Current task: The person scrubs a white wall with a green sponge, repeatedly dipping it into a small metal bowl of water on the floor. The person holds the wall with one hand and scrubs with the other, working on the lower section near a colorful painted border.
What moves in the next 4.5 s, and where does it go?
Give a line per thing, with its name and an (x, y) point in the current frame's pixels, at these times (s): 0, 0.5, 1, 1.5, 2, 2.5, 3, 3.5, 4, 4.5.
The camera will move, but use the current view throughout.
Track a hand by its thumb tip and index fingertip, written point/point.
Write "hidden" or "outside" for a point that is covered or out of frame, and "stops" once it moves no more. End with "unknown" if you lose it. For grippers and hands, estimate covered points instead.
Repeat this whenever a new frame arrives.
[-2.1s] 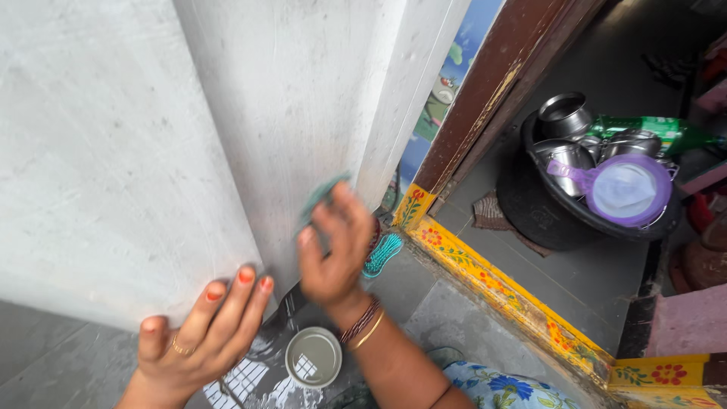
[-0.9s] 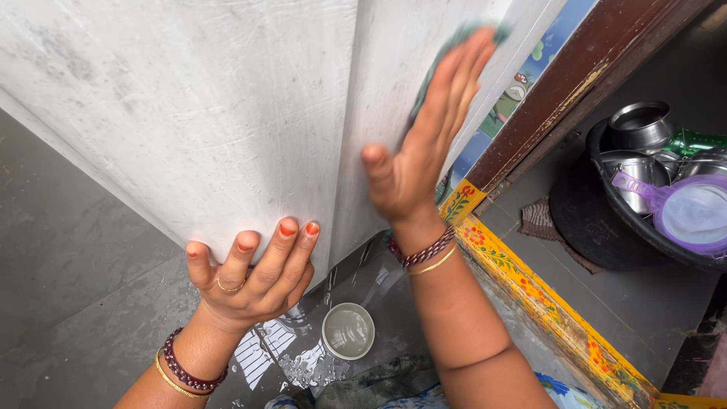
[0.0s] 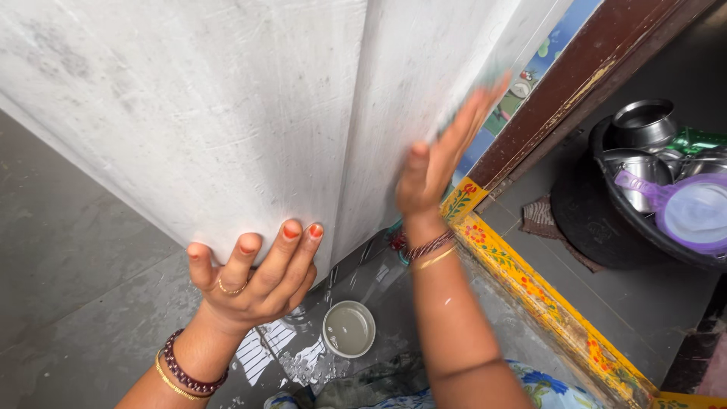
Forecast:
green scrubbing sponge: (486, 97) (474, 117) (465, 134) (457, 148) (413, 199) (383, 233) (365, 253) (367, 258) hidden hidden
small metal bowl: (349, 329) (349, 329) (349, 329) (349, 329) (349, 329) (349, 329) (349, 329) (349, 329) (349, 329) (399, 286)
left hand: (297, 253)/(318, 223) (295, 251)/(313, 222) (298, 250)/(315, 219) (298, 247)/(317, 219) (303, 248)/(320, 224) (308, 251)/(315, 224) (307, 250)/(319, 221) (291, 251)/(310, 223) (303, 251)/(318, 222) (317, 247)/(319, 222)
right hand: (424, 153)/(482, 104) (486, 86)/(521, 54) (420, 192)/(440, 182) (428, 176)/(462, 146) (408, 219)/(420, 210) (363, 236)/(384, 230) (374, 249)/(370, 244) (362, 272)/(356, 267) (348, 327)/(350, 324) (379, 294)/(379, 295)

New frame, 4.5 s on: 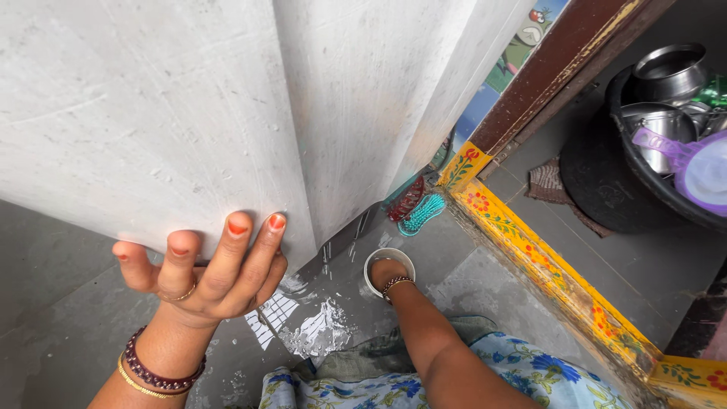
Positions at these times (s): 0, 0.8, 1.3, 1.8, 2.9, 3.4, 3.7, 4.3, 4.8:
green scrubbing sponge: hidden hidden hidden (471, 121) (343, 177) (412, 170) (431, 148) hidden hidden
small metal bowl: (390, 273) (379, 291) stops
left hand: (277, 245)/(277, 215) (277, 254)/(268, 219) (280, 245)/(280, 214) (253, 249)/(268, 215) (269, 256)/(263, 222) (261, 255)/(263, 225) (263, 255)/(262, 225) (257, 254)/(272, 216) (261, 251)/(268, 219)
right hand: (377, 273)/(378, 274) (374, 278)/(377, 278) (372, 286)/(376, 280) (476, 113)/(478, 107) (300, 240)/(348, 171) (408, 172)/(426, 162) (414, 160)/(444, 136) (393, 194)/(407, 190) (383, 199)/(399, 193)

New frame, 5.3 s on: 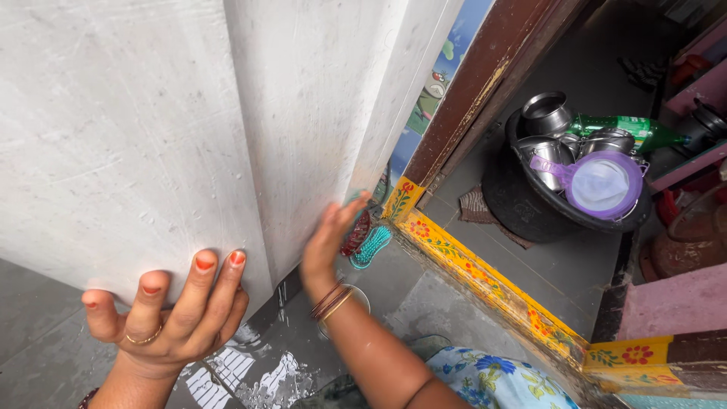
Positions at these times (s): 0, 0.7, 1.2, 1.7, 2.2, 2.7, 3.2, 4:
green scrubbing sponge: (357, 200) (293, 212) (337, 160) (360, 131) (367, 33) (369, 184) (363, 164) (337, 132)
left hand: (234, 289)/(234, 258) (232, 293)/(223, 254) (229, 287)/(194, 267) (231, 282)/(194, 262) (228, 287)/(200, 265) (230, 285)/(205, 258) (233, 286)/(210, 252) (229, 281)/(205, 256)
right hand: (335, 207)/(364, 192) (256, 271)/(287, 207) (283, 215)/(337, 153) (324, 175)/(377, 121) (333, 98)/(394, 22) (359, 188)/(380, 173) (338, 187)/(376, 155) (313, 196)/(359, 127)

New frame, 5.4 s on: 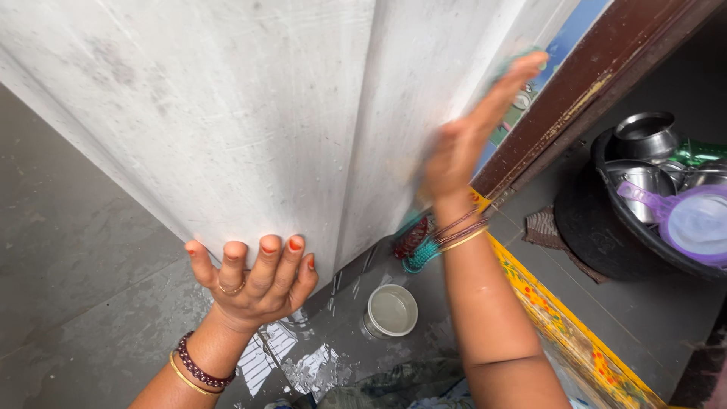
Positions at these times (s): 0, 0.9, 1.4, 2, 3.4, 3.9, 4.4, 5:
green scrubbing sponge: (511, 66) (431, 66) (385, 161) (351, 231) (518, 53) hidden hidden (410, 163)
right hand: (452, 130)/(518, 70) (367, 176)/(448, 81) (526, 2)/outside (314, 278)/(350, 232) (468, 102)/(521, 67) (476, 135)/(492, 130) (435, 4)/outside (366, 203)/(421, 155)

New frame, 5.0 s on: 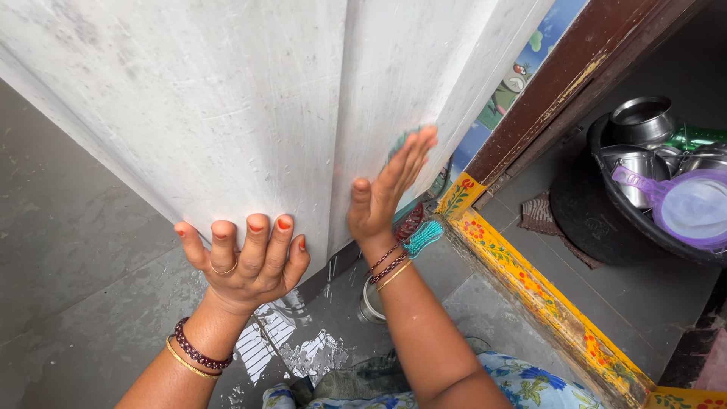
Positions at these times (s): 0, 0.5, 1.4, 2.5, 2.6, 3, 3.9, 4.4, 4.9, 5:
green scrubbing sponge: (401, 145) hidden hidden (450, 191) (471, 152) hidden hidden hidden hidden hidden
right hand: (357, 186)/(412, 137) (394, 231)/(393, 230) (387, 303)/(384, 305) (460, 189)/(461, 172) (455, 172)/(479, 148) (411, 201)/(425, 198) (424, 192)/(434, 182) (354, 238)/(379, 227) (318, 274)/(351, 240) (344, 242)/(379, 212)

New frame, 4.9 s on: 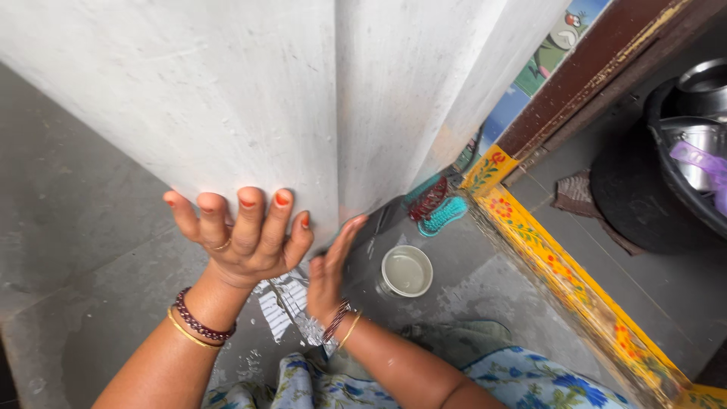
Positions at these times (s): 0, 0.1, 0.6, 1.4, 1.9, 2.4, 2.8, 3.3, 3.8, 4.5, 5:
green scrubbing sponge: hidden hidden hidden (432, 86) (413, 133) (396, 170) (418, 71) hidden hidden outside hidden
left hand: (296, 220)/(285, 189) (296, 221)/(283, 191) (297, 219)/(283, 189) (289, 221)/(279, 190) (294, 221)/(280, 190) (290, 223)/(277, 192) (293, 221)/(277, 194) (288, 221)/(276, 192) (302, 248)/(284, 203) (304, 271)/(281, 207) (307, 258)/(280, 202)
right hand: (320, 255)/(359, 218) (349, 221)/(390, 188) (345, 220)/(393, 175) (368, 166)/(435, 99) (343, 215)/(397, 169) (338, 209)/(393, 164) (353, 174)/(422, 91) (309, 258)/(340, 216) (310, 222)/(351, 164) (287, 100)/outside (356, 184)/(416, 137)

